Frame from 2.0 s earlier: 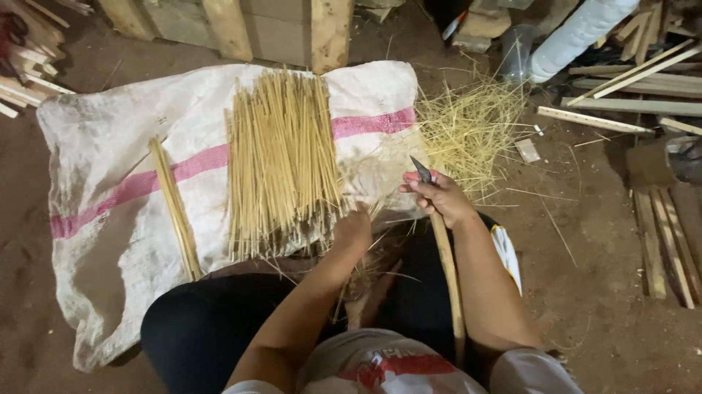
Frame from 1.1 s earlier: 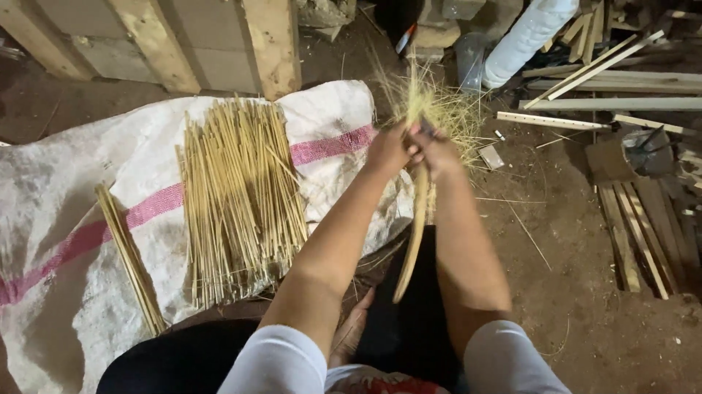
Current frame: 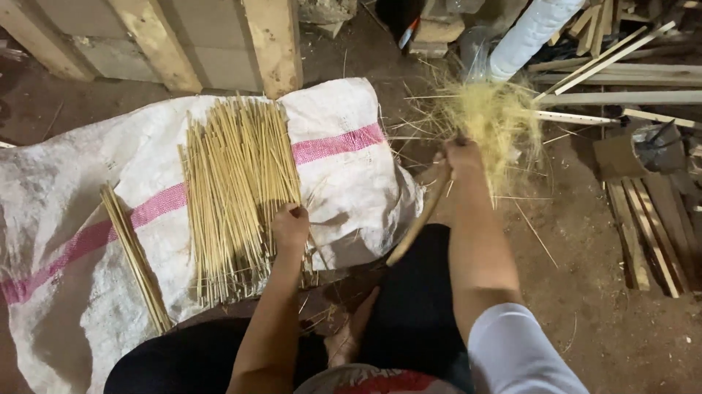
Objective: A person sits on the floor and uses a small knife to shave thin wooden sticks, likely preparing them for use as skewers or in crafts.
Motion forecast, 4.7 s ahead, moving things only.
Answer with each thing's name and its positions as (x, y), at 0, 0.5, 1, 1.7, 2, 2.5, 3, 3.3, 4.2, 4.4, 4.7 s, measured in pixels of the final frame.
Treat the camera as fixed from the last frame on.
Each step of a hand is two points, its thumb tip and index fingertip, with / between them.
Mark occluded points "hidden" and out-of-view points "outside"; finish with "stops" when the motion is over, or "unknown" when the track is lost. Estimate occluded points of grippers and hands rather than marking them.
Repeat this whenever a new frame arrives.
knife with long wooden handle: (430, 205) (403, 327) (355, 314) (386, 295) (403, 322) (423, 328) (430, 369) (461, 341) outside (417, 378) (450, 355)
tangled pile of wood shavings: (488, 120) (490, 207) stops
thin wooden stick: (310, 235) (276, 299) (269, 287) (324, 239) (351, 252) (364, 263) (358, 276) (354, 278) (358, 280) (354, 289) (359, 285)
left hand: (301, 209)/(296, 206) (267, 261)/(274, 265) (260, 274)/(267, 267) (279, 280)/(275, 265) (298, 279)/(288, 262) (356, 321)/(352, 305) (321, 333)/(322, 327) (311, 346)/(313, 337) (324, 339)/(328, 334) (319, 345)/(322, 337) (321, 351)/(326, 349)
right hand: (441, 143)/(445, 147) (353, 258)/(357, 253) (286, 246)/(288, 237) (323, 212)/(320, 206) (355, 228)/(352, 216) (375, 239)/(370, 226) (363, 277)/(369, 273) (422, 229)/(427, 236) (341, 318)/(328, 305) (354, 299)/(348, 289) (401, 255)/(409, 253)

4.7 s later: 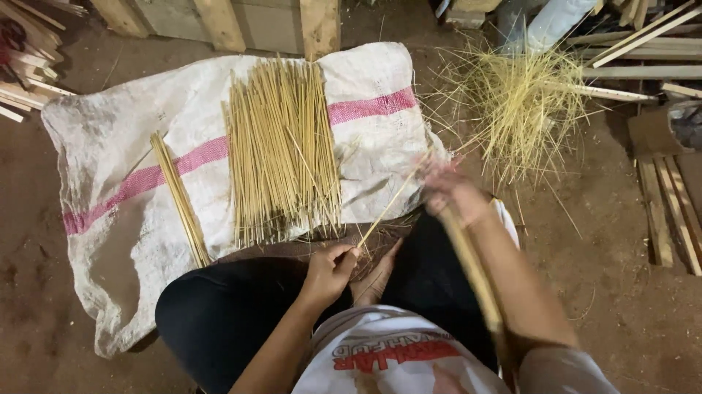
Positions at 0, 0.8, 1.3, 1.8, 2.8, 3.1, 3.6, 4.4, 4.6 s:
knife with long wooden handle: (469, 260) (417, 289) (459, 271) (490, 228) (440, 267) (474, 235) (479, 227) (411, 281) (440, 262)
thin wooden stick: (391, 202) (387, 201) (390, 199) (385, 203) (380, 200) (379, 192) (380, 198) (379, 191) (373, 201)
left hand: (356, 255)/(360, 256) (358, 241)/(357, 237) (353, 242)/(355, 240) (343, 254)/(347, 252) (348, 246)/(347, 243) (343, 242)/(342, 239) (337, 247)/(338, 244) (342, 237)/(340, 237) (337, 243)/(334, 245)
right hand: (431, 176)/(438, 174) (371, 235)/(370, 231) (419, 188)/(420, 181) (468, 134)/(468, 129) (384, 196)/(377, 194) (438, 144)/(442, 141) (453, 133)/(453, 131) (363, 217)/(352, 211) (388, 193)/(377, 189)

